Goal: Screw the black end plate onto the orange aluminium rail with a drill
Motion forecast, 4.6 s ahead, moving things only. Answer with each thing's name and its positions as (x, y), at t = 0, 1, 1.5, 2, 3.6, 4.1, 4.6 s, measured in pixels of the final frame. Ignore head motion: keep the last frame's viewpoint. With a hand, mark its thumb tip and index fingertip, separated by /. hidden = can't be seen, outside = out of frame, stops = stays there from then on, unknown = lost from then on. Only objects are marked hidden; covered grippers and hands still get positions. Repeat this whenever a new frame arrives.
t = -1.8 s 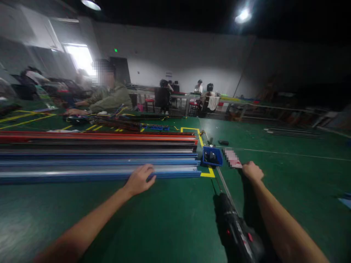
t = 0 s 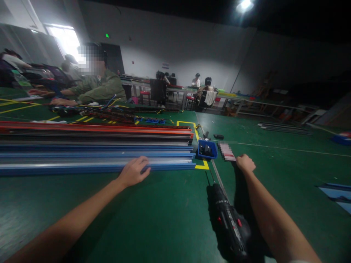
orange aluminium rail: (99, 130) (99, 130) (99, 130) (99, 130) (99, 130) (99, 130) (82, 126)
right hand: (236, 159)/(239, 159) (225, 150)/(233, 154) (220, 153)/(232, 152) (220, 153)/(231, 150) unknown

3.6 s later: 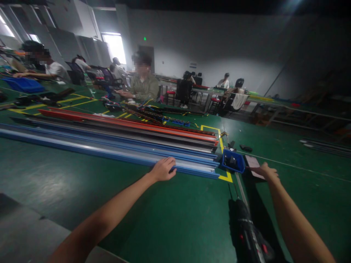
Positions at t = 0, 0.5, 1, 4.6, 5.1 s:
left hand: (175, 169)/(175, 167) (171, 171)/(172, 168) (173, 171)/(174, 169) (150, 130)/(149, 129) (149, 125)/(147, 125)

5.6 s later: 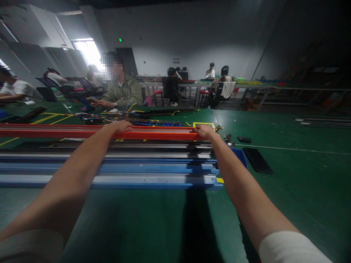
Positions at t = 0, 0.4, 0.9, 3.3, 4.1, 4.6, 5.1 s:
orange aluminium rail: (94, 132) (90, 133) (82, 136) (79, 155) (77, 166) (80, 169) (82, 173)
left hand: (134, 131)/(130, 131) (129, 130)/(126, 131) (125, 133)/(121, 132) (109, 148)/(107, 147) (102, 153)/(99, 154) (98, 157)/(94, 158) (96, 160)/(92, 161)

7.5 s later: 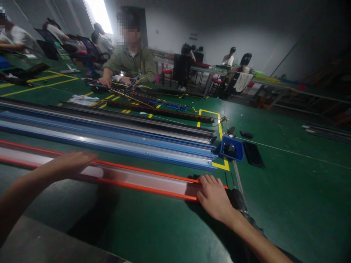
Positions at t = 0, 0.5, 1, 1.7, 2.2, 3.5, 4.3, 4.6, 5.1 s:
orange aluminium rail: (99, 173) (109, 175) (112, 178) stops
black aluminium rail: (107, 123) (107, 123) (107, 123) (101, 122) (102, 120) (110, 120) (108, 116) (108, 115) (107, 110)
right hand: (202, 190)/(198, 186) (204, 195)/(198, 189) (205, 170)/(202, 166) (199, 129)/(202, 126) (199, 128)/(201, 128) (197, 132)/(202, 125) stops

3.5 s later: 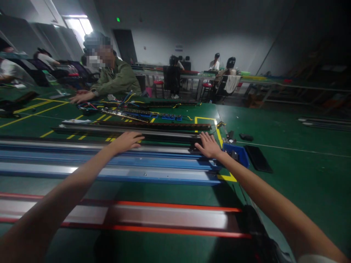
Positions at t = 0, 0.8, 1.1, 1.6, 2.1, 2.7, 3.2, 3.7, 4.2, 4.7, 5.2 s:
black aluminium rail: (99, 147) (96, 143) (96, 142) (94, 139) (89, 138) (90, 149) stops
blue aluminium rail: (107, 159) (107, 159) (107, 159) (107, 159) (107, 159) (81, 163) (77, 163) (86, 157) (91, 157) (94, 165) (94, 165)
blue aluminium rail: (104, 173) (104, 173) (104, 173) (104, 173) (104, 173) (104, 173) (104, 173) (104, 173) (104, 173) (105, 177) (95, 173)
left hand: (140, 145)/(144, 139) (140, 141)/(142, 132) (141, 140)/(142, 135) (141, 138)/(139, 135) (143, 137)/(140, 134) (138, 152)/(141, 143) (137, 149)/(141, 149) (141, 145)/(145, 142) (143, 145)/(146, 141) (143, 164)/(151, 158) (145, 157)/(150, 150)
right hand: (195, 143)/(199, 134) (196, 143)/(199, 132) (197, 142)/(200, 132) (196, 140)/(199, 132) (197, 139)/(199, 132) (195, 151)/(197, 140) (194, 148)/(197, 138) (195, 145)/(198, 137) (201, 143)/(204, 140) (198, 154)/(201, 145) (198, 150)/(203, 142)

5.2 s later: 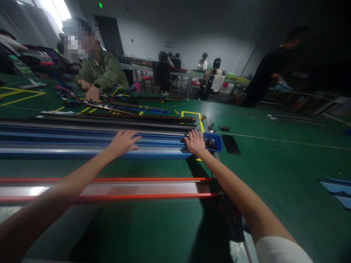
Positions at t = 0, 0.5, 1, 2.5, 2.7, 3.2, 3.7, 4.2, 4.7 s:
orange aluminium rail: (104, 190) (104, 190) (104, 190) (105, 188) (93, 187) (65, 185) (74, 186) stops
black cordless drill: (230, 210) (230, 210) (230, 210) (230, 211) (225, 205) (219, 192) stops
black end plate: hidden hidden hidden hidden hidden hidden hidden (219, 142) (192, 167)
left hand: (137, 145)/(141, 139) (139, 141)/(139, 135) (138, 142)/(139, 138) (174, 198)/(174, 178) (162, 196)/(165, 176) (140, 190)/(145, 176) (174, 180)/(169, 175) (176, 178)/(169, 174) (174, 172)/(167, 172)
right hand: (185, 138)/(189, 132) (185, 136)/(190, 134) (184, 137)/(189, 136) (235, 205)/(230, 200) (232, 193)/(227, 193) (227, 176)/(227, 178) (214, 145)/(212, 145) (216, 139)/(217, 141) (192, 165)/(193, 164)

